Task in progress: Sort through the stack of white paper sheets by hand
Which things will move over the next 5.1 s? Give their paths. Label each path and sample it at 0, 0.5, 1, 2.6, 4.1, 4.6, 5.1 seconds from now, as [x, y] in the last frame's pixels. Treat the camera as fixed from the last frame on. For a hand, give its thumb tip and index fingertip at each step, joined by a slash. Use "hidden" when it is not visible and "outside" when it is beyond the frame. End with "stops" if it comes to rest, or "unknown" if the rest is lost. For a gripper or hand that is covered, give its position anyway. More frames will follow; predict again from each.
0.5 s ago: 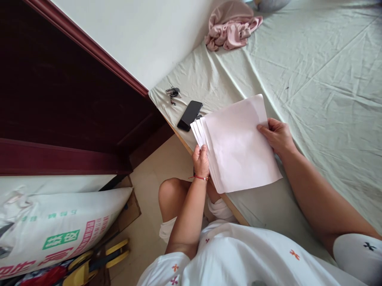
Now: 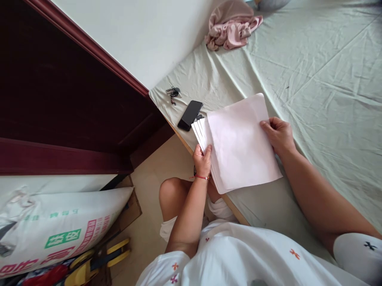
left hand: [211, 144]/[208, 145] [211, 145]/[208, 144] [208, 145]/[204, 138] [214, 147]/[209, 141] [206, 145]/[208, 143] stops

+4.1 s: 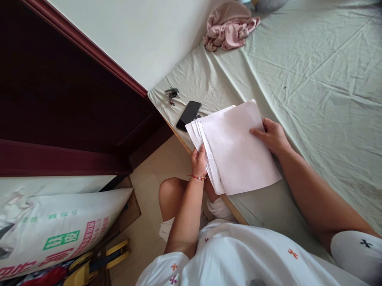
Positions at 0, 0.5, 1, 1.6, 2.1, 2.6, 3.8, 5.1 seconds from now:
left hand: [204, 145]/[206, 143] [203, 145]/[205, 143] [202, 144]/[205, 143] [204, 146]/[206, 144] [197, 144]/[203, 141] [199, 144]/[205, 142] [204, 145]/[207, 151] [206, 146]/[206, 155]

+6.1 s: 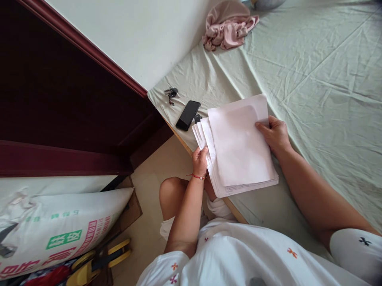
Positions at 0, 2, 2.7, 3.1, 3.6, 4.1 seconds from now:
right hand: [256, 125]/[259, 126] [249, 130]/[256, 132] stops

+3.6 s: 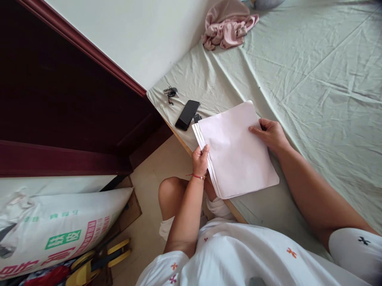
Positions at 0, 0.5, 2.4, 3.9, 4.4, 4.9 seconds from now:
stack of white paper sheets: [235, 151] [235, 152] [219, 132] [217, 138] [216, 139] [216, 134]
left hand: [208, 145]/[210, 149] [208, 145]/[210, 144] [200, 145]/[198, 141] [193, 152]/[190, 148] unknown

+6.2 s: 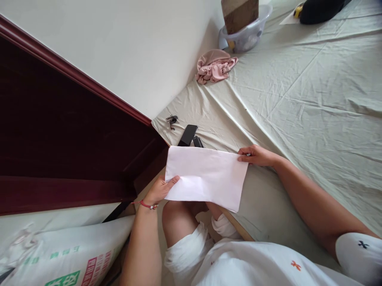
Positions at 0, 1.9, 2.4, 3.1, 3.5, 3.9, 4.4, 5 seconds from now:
stack of white paper sheets: [207, 176] [241, 179] [241, 176] [243, 175] [236, 158] [235, 165] stops
left hand: [180, 177]/[180, 179] [198, 157]/[198, 154] [195, 159]/[198, 148] [198, 162]/[201, 149] [198, 161]/[198, 148] [194, 160]/[204, 158] [210, 164]/[209, 162] [204, 163]/[205, 158]
right hand: [238, 161]/[240, 163] [240, 153]/[242, 156] [241, 152]/[243, 155] [240, 151]/[242, 154] [245, 140]/[241, 140] [242, 142]/[238, 142] [238, 148]/[237, 144] [242, 146]/[240, 144]

